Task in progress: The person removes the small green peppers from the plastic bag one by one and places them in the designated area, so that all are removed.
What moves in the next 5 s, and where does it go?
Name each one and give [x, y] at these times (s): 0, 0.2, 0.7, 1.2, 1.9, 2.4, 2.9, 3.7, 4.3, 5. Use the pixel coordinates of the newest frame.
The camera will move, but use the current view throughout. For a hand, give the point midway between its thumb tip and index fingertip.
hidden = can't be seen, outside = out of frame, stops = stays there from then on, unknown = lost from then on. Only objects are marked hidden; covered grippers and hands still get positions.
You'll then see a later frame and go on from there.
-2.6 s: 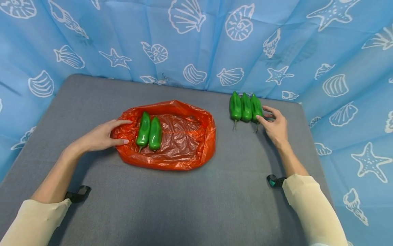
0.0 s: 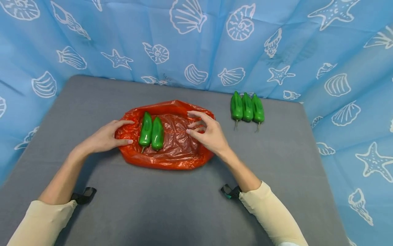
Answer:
small green pepper: [158, 135] [158, 135] [158, 135] [158, 135] [157, 134] [158, 134] [163, 133] [172, 129] [181, 124] [200, 121]
right hand: [191, 122] [184, 125] [170, 129] [162, 135] [157, 136] [159, 134] [165, 133] [174, 129] [183, 124] [203, 122]

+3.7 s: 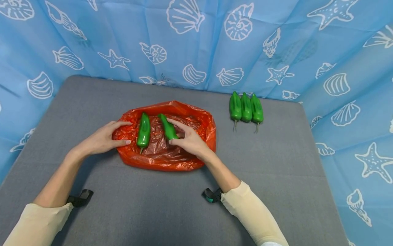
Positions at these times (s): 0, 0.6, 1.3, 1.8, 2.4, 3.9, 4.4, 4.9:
small green pepper: [170, 131] [179, 125] [198, 122] [209, 124] [226, 128] [244, 138] stops
right hand: [172, 131] [181, 125] [201, 123] [213, 126] [231, 131] [246, 138] stops

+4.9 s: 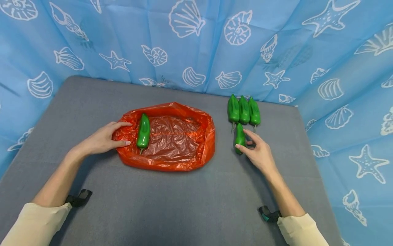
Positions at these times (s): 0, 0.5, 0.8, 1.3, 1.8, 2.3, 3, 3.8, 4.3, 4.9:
small green pepper: [144, 132] [144, 132] [144, 132] [144, 132] [144, 132] [144, 132] [144, 132] [144, 132] [144, 132] [151, 128]
right hand: [244, 137] [237, 134] [227, 134] [208, 132] [187, 131] [167, 129] [152, 132] [145, 137] [145, 135] [153, 133]

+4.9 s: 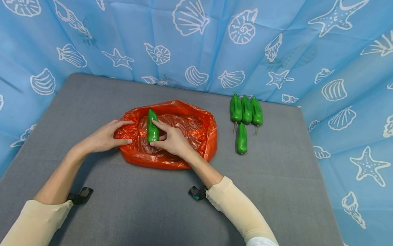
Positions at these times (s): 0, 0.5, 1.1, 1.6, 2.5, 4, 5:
small green pepper: [153, 127] [161, 121] [175, 117] [186, 117] [207, 118] [246, 127] [256, 136]
right hand: [155, 132] [163, 125] [177, 122] [187, 122] [208, 122] [249, 128] [258, 139]

